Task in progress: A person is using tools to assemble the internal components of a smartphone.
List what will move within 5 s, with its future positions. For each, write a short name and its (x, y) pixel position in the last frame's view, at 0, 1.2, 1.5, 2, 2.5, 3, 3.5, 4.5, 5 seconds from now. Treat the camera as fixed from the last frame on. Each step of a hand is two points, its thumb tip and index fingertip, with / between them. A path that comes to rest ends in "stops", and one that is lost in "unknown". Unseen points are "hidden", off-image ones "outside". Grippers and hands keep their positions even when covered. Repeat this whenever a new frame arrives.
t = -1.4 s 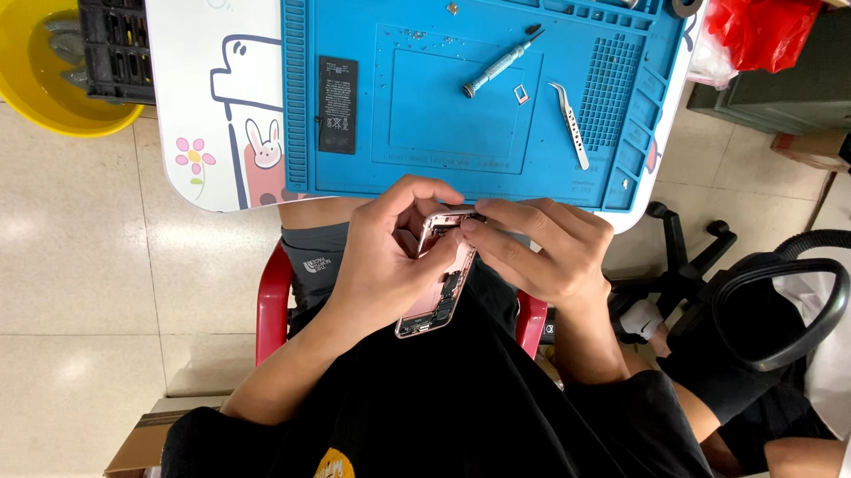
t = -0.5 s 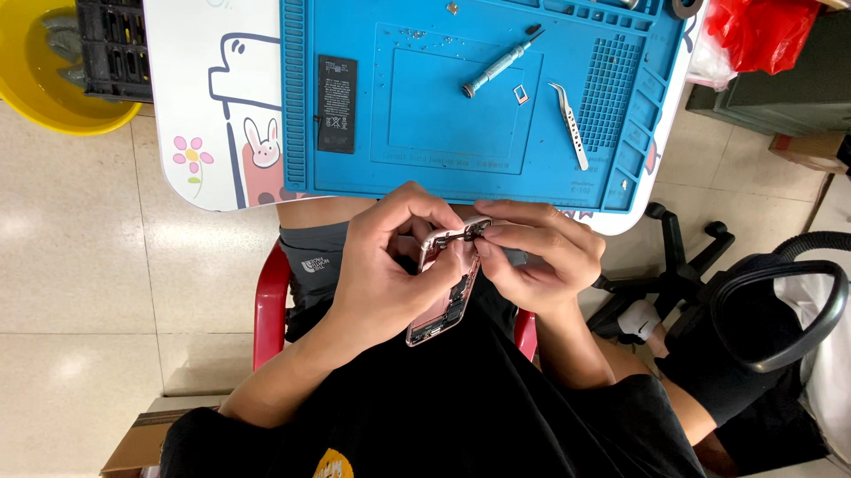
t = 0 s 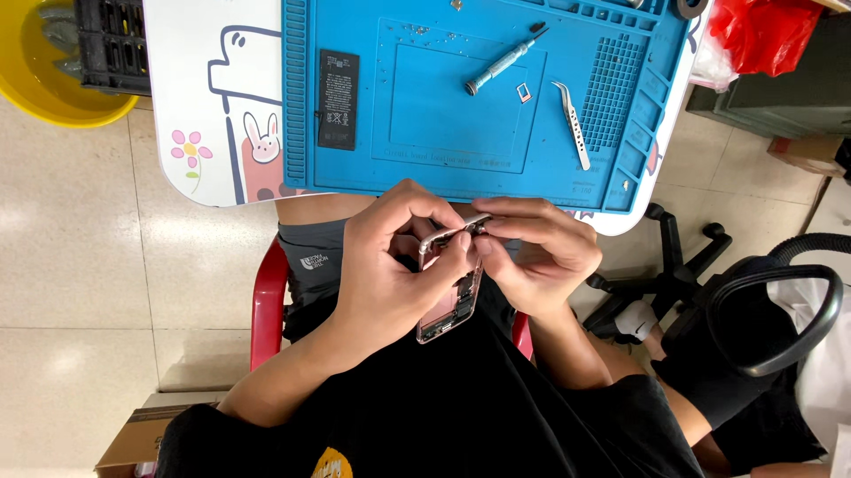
pink phone housing: (451, 281) (448, 258) (450, 259) (455, 259) (462, 259) (467, 265) (467, 263) (462, 255) (460, 249)
left hand: (463, 237)/(458, 227) (470, 238)/(457, 232) (473, 235)/(460, 229) (474, 236)/(467, 228) (483, 249)/(480, 245) (482, 254)/(493, 256) (487, 263)/(498, 252) (474, 246)/(488, 243) (473, 242)/(480, 234)
right hand: (473, 234)/(486, 230) (478, 232)/(487, 230) (484, 233)/(492, 230) (487, 251)/(500, 239) (505, 250)/(513, 244) (496, 241)/(504, 244) (499, 238)/(505, 245) (492, 237)/(492, 240) (485, 238)/(489, 231)

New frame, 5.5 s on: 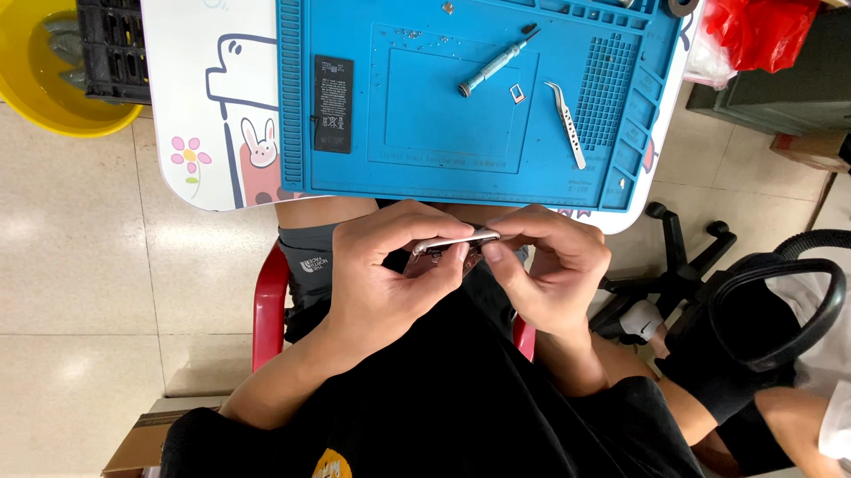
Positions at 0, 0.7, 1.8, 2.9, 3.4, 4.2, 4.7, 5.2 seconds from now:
pink phone housing: (452, 252) (439, 264) (444, 253) (461, 177) stops
small black camera module: hidden hidden hidden outside outside outside outside (514, 11)
left hand: (467, 242)/(471, 234) (456, 224)/(455, 200) (460, 219)/(457, 183) (401, 172)/(409, 165) (394, 169)/(404, 169) (398, 171)/(410, 170) stops
right hand: (489, 240)/(492, 228) (475, 217)/(477, 207) (479, 206)/(481, 194) (495, 129)/(500, 112) outside outside outside outside

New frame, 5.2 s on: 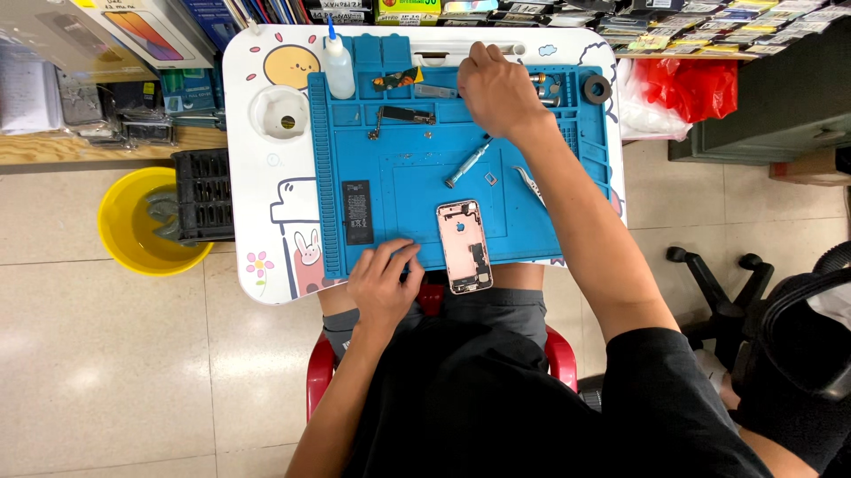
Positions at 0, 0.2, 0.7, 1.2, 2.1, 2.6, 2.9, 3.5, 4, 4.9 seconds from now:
small black camera module: (469, 128) (471, 150) (475, 223) (477, 268) (474, 275) (473, 276) (478, 271) (480, 257) (482, 222) (468, 191)
left hand: (408, 250)/(417, 248) (408, 249)/(419, 246) (469, 250)/(463, 224) (471, 279)/(470, 266) (470, 282)/(472, 270) (472, 296)/(476, 268) (474, 286)/(480, 266) (478, 269)/(481, 259) (468, 240)/(465, 226) (468, 229)/(466, 206)
right hand: (473, 81)/(474, 81) (474, 79)/(476, 82) (478, 226)/(480, 227) (484, 267)/(481, 277) (474, 279)/(475, 279) (478, 271)/(477, 273) (481, 268)/(482, 265) (481, 259)/(481, 252) (484, 225)/(485, 225) (477, 195)/(473, 196)

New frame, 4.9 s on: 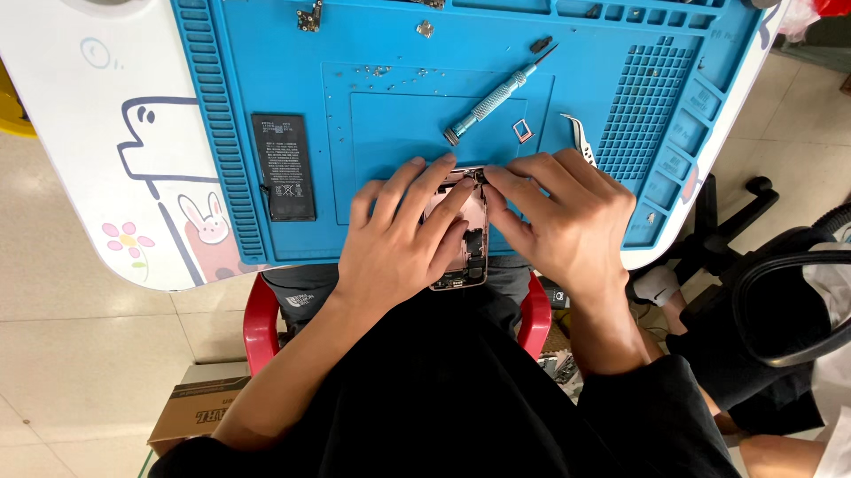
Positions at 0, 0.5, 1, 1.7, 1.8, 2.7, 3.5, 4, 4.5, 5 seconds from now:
pink phone housing: (460, 227) (460, 227) (458, 228) (459, 228) (460, 227) (457, 225) (456, 197) stops
small black camera module: (481, 177) (516, 188) (477, 180) (521, 201) (519, 206) (514, 202) (469, 247) (422, 257) (416, 259) (500, 208)
left hand: (469, 220)/(472, 181) (467, 215)/(472, 183) (467, 213)/(470, 182) (466, 214)/(470, 187) (466, 214)/(469, 186) (447, 303)/(459, 219) (427, 264)/(418, 227) (424, 252)/(416, 229) (425, 254)/(415, 225) (430, 264)/(413, 227)
right hand: (495, 175)/(488, 178) (519, 186)/(507, 177) (493, 180)/(480, 177) (531, 204)/(527, 200) (526, 207)/(525, 206) (523, 213)/(522, 211) (474, 261)/(475, 253) (425, 261)/(424, 259) (417, 264)/(417, 261) (500, 221)/(500, 214)

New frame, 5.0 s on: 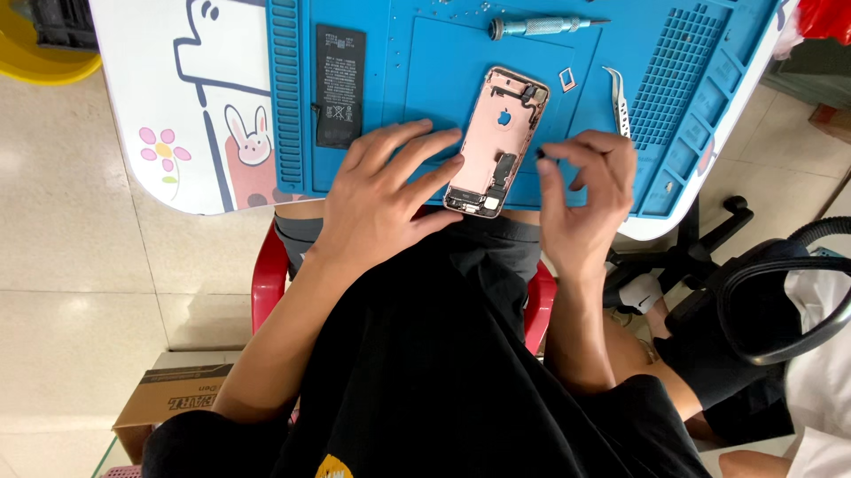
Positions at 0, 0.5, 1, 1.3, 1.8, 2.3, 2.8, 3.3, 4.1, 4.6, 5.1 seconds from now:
pink phone housing: (496, 142) (497, 143) (492, 145) (492, 144) (482, 154) (476, 161) stops
small black camera module: (540, 153) (559, 120) (532, 100) (580, 71) (593, 60) outside outside stops
small dark oblong part: outside outside outside outside outside outside outside outside (608, 3) hidden hidden
left hand: (463, 209)/(456, 162) (465, 209)/(466, 177) (459, 208)/(456, 191) (455, 204)/(453, 190) (460, 216)/(443, 199) (463, 227)/(438, 204) stops
right hand: (546, 156)/(545, 151) (570, 118)/(564, 119) (543, 99)/(538, 101) (595, 69)/(586, 70) (602, 58)/(595, 65) outside (614, 21)/(615, 10) outside (621, 5)/outside outside outside

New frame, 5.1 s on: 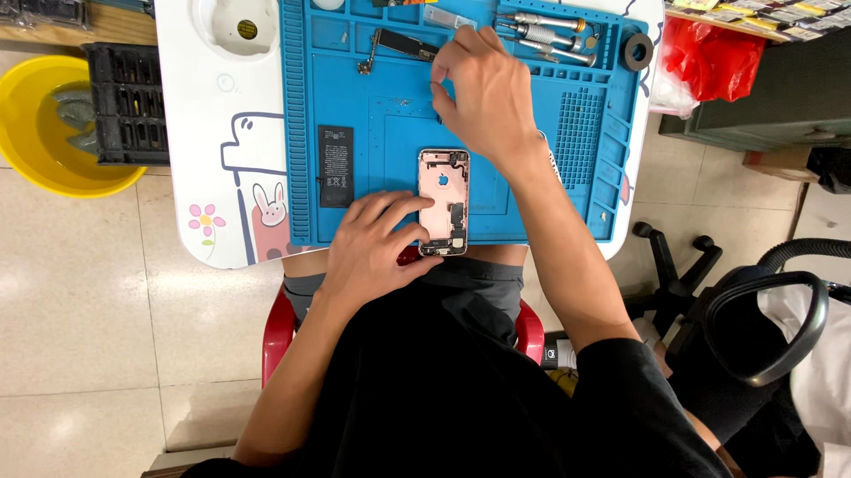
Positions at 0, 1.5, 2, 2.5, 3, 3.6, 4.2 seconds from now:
left hand: (442, 253)/(421, 241) (464, 186)/(460, 154) (464, 185)/(454, 152) stops
right hand: (446, 81)/(443, 81) (473, 148)/(466, 150) (482, 143)/(482, 143) (469, 154)/(472, 152) (472, 152)/(471, 153) (473, 145)/(476, 146) (471, 153)/(469, 151)

